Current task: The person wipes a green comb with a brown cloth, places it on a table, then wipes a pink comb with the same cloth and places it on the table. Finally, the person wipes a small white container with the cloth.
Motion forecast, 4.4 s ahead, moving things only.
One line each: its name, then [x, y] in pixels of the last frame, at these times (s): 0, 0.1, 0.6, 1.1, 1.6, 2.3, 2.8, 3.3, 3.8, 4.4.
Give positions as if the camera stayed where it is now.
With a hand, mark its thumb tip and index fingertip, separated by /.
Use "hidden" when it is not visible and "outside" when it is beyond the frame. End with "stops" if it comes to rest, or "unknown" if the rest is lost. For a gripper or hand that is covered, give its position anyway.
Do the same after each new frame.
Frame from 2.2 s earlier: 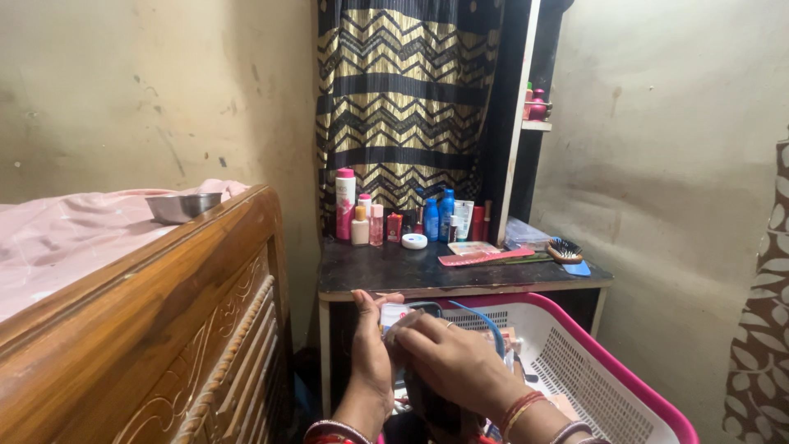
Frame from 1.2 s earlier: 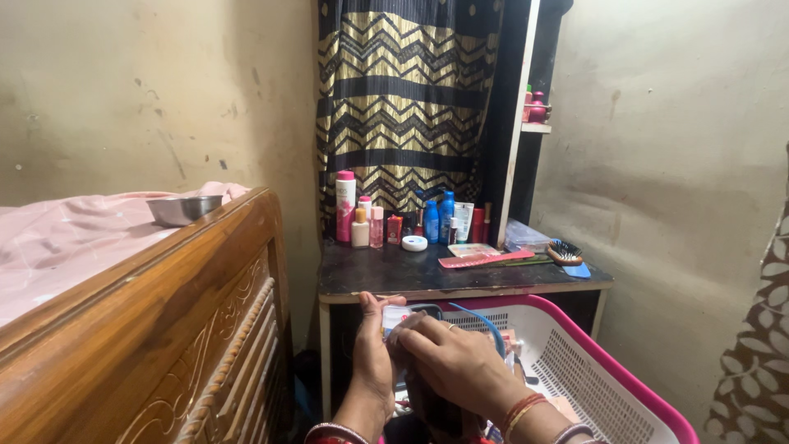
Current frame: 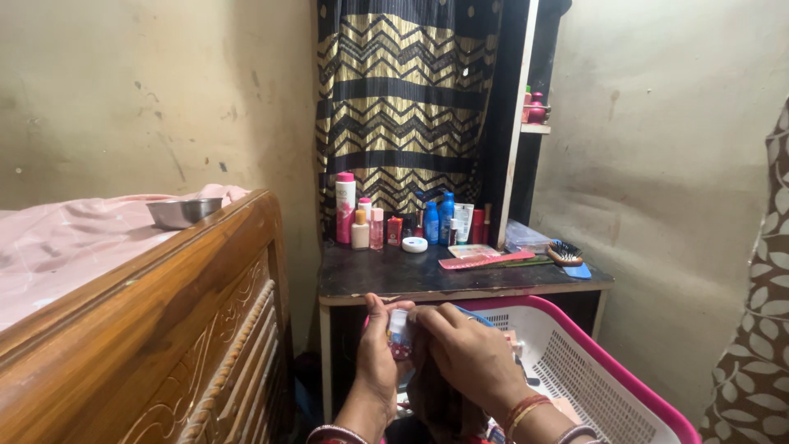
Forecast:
right hand: [431, 340]/[418, 316] [423, 347]/[410, 327] [427, 345]/[411, 318] [414, 359]/[399, 339] [429, 345]/[415, 320] [431, 345]/[418, 320] [418, 354]/[407, 337] [418, 359]/[404, 342] [427, 348]/[417, 327] [426, 350]/[414, 330]

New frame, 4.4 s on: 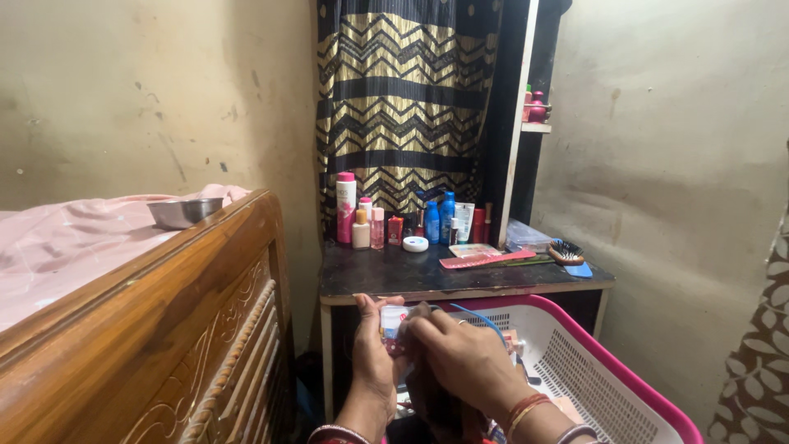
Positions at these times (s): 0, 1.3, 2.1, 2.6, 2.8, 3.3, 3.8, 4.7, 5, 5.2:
small white plastic container: [393, 327] [401, 321] [401, 323] [402, 324] [398, 323] [405, 330] [404, 323] [409, 318] [399, 312] [394, 313]
brown cloth: [429, 390] [429, 400] [434, 388] [437, 391] [434, 391] [441, 387] [438, 390] [449, 380] [444, 382] [437, 390]
left hand: [355, 297]/[400, 300] [373, 297]/[414, 308] [382, 296]/[428, 305] [386, 312]/[405, 307] [378, 309]/[398, 305] [386, 308]/[408, 308] [386, 304]/[406, 306] [413, 314]/[405, 298] [405, 311]/[391, 302] [400, 310]/[383, 308]
right hand: [426, 349]/[415, 330] [419, 355]/[407, 336] [435, 341]/[420, 311] [435, 343]/[422, 320] [427, 353]/[416, 330] [444, 338]/[428, 307] [438, 345]/[420, 315] [452, 323]/[446, 295] [446, 334]/[435, 303] [441, 344]/[423, 315]

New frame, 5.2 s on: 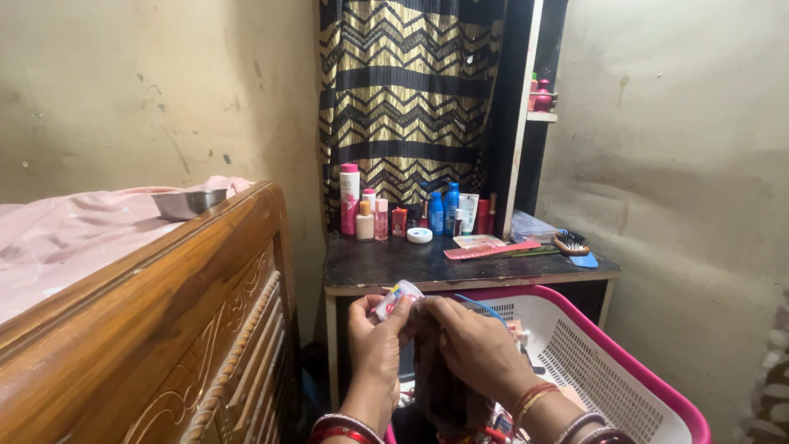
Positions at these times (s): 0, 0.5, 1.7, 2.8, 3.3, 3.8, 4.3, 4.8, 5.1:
small white plastic container: [397, 302] [416, 305] [395, 300] [392, 307] [393, 307] [406, 307] [417, 303] [422, 298] [444, 289]
left hand: [403, 299]/[386, 297] [418, 298]/[408, 289] [395, 297]/[381, 289] [404, 295]/[381, 290] [400, 294]/[379, 290] [404, 302]/[389, 289] [415, 298]/[407, 289] stops
right hand: [445, 333]/[427, 304] [452, 316]/[444, 287] [444, 334]/[425, 306] [443, 330]/[427, 300] [451, 326]/[442, 294] [466, 325]/[453, 301] [437, 335]/[422, 278] [441, 317]/[432, 285] [455, 305]/[452, 277]

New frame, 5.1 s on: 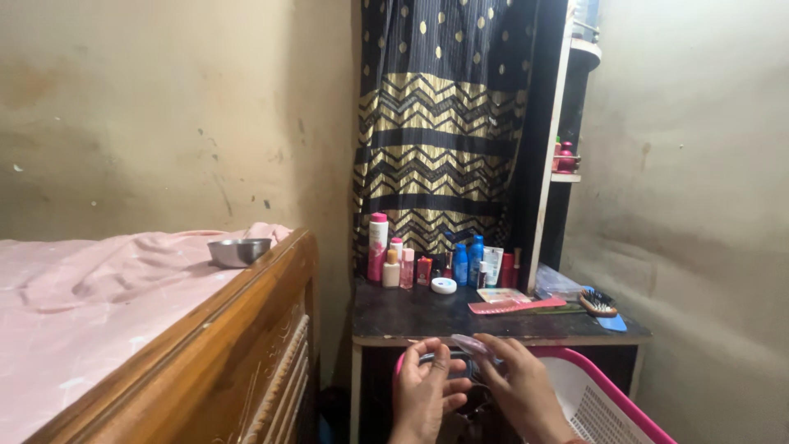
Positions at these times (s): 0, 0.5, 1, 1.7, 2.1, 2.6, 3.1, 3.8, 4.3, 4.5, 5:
small white plastic container: [471, 345] [480, 309] [495, 278] [466, 310] [451, 318] [456, 313] [444, 309] [446, 304] [448, 299] [449, 298] [453, 295]
left hand: [442, 344]/[439, 344] [426, 279]/[423, 274] [425, 244]/[416, 234] [414, 282]/[404, 265] [406, 304]/[398, 285] [396, 307]/[386, 291] [398, 318]/[387, 305] stops
right hand: [481, 362]/[479, 333] [487, 316]/[487, 301] [505, 281]/[505, 271] [471, 316]/[470, 305] [456, 322]/[454, 313] [471, 321]/[454, 307] [462, 317]/[442, 301] [456, 311]/[450, 309] [452, 305]/[458, 309] [453, 300]/[458, 304] [457, 297]/[458, 296]

